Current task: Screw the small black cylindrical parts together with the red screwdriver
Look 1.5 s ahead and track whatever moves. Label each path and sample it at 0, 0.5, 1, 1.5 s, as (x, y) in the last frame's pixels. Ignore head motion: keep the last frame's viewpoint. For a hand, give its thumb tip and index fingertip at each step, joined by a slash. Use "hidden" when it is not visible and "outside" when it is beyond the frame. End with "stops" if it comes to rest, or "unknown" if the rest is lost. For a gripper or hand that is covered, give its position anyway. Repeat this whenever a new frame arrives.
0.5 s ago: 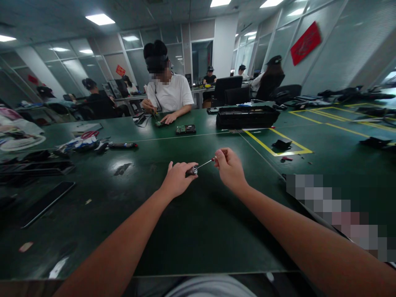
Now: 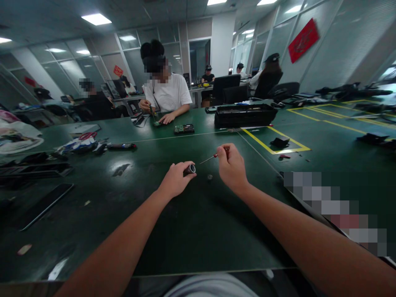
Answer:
red screwdriver: (215, 156) (221, 149) (220, 150) (217, 151)
black cylindrical housing: (190, 169) (195, 169) (212, 175) (193, 170)
left hand: (194, 174)/(195, 166) (203, 173)/(201, 164) (219, 181)/(217, 177) (201, 173)/(198, 175)
right hand: (220, 147)/(218, 151) (228, 142)/(225, 145) (226, 143)/(223, 146) (223, 144)/(221, 148)

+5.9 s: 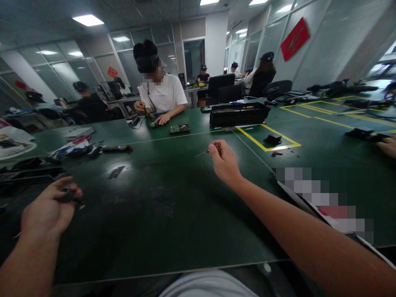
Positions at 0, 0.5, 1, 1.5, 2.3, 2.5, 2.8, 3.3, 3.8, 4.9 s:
red screwdriver: (209, 151) (211, 147) (210, 152) (206, 157) (202, 159) (202, 159) (203, 161) (204, 162) (212, 154) (211, 149)
black cylindrical housing: (68, 196) (183, 164) (198, 175) (187, 170) (186, 167) (186, 169) (186, 168) (187, 170) (188, 168) (216, 184)
small round insert: hidden hidden (199, 175) (189, 169) (189, 166) (189, 167) (189, 167) (190, 168) (196, 170) hidden
left hand: (72, 192)/(70, 181) (184, 165)/(187, 152) (200, 177)/(206, 170) (190, 174)/(194, 166) (191, 171)/(192, 160) (191, 171)/(192, 161) (192, 171)/(193, 161) (193, 173)/(193, 162) (191, 172)/(194, 161) (220, 191)/(221, 185)
right hand: (211, 146)/(209, 148) (214, 143)/(212, 144) (211, 144)/(211, 148) (209, 148)/(207, 152) (201, 153)/(208, 160) (202, 157)/(200, 156) (200, 153)/(201, 160) (205, 152)/(201, 151) (217, 142)/(215, 149) (217, 144)/(214, 145)

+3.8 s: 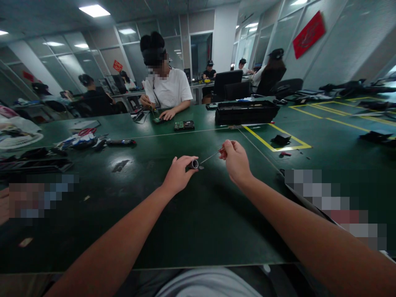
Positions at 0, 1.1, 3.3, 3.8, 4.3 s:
black cylindrical housing: (192, 165) (220, 182) hidden hidden hidden
left hand: (196, 168)/(199, 158) (224, 190)/(225, 183) unknown
right hand: (224, 139)/(222, 147) (224, 141)/(221, 142) (220, 142)/(218, 145) (220, 142)/(217, 145) (215, 143)/(213, 146)

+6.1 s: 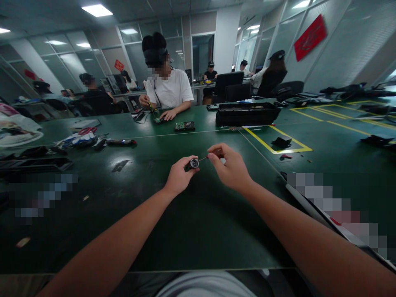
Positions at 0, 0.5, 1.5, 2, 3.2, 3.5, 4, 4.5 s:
red screwdriver: (209, 157) (210, 158) (211, 159) (210, 156) (221, 151) (219, 151) stops
black cylindrical housing: (192, 164) (191, 163) (191, 164) (193, 166) (192, 162) (194, 180) (196, 195) (196, 184)
small round insert: (194, 163) (193, 163) (194, 163) (196, 164) (203, 194) (203, 194) (202, 199) hidden
left hand: (197, 169)/(198, 158) (195, 168)/(197, 157) (194, 168)/(197, 157) (197, 170)/(200, 159) (197, 167)/(196, 157) (205, 186)/(201, 184) (199, 205)/(207, 200) (208, 194)/(208, 190)
right hand: (209, 155)/(208, 154) (215, 151)/(207, 150) (213, 150)/(211, 157) (211, 150)/(211, 153) (229, 141)/(225, 147) (227, 142)/(223, 147) (225, 142)/(221, 148) (223, 143)/(219, 149)

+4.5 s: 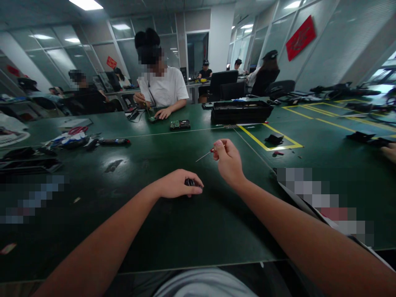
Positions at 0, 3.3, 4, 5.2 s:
red screwdriver: (212, 151) (211, 148) (203, 156) (201, 155)
black cylindrical housing: (191, 182) (60, 181) (183, 168) (183, 166)
left hand: (203, 192)/(203, 189) (71, 171)/(71, 167) (184, 172)/(186, 165) (187, 170)/(190, 159)
right hand: (217, 141)/(214, 147) (215, 141)/(212, 145) (206, 148)/(203, 152) (204, 149)/(202, 153)

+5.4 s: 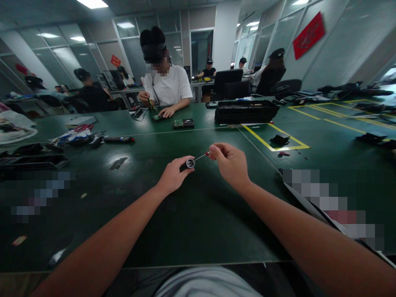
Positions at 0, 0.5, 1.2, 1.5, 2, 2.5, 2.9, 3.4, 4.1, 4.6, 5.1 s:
red screwdriver: (207, 153) (204, 156) (206, 160) (205, 158) (215, 155) (212, 154) (209, 155) (208, 157) (209, 152) (214, 152) (216, 152)
right hand: (210, 146)/(208, 150) (208, 153)/(204, 151) (208, 150)/(203, 154) (207, 151)/(204, 152) (222, 142)/(218, 148) (216, 145)/(213, 150) (210, 146)/(214, 156) (210, 148)/(208, 155) (214, 144)/(212, 148) (220, 142)/(216, 148) (220, 143)/(218, 148)

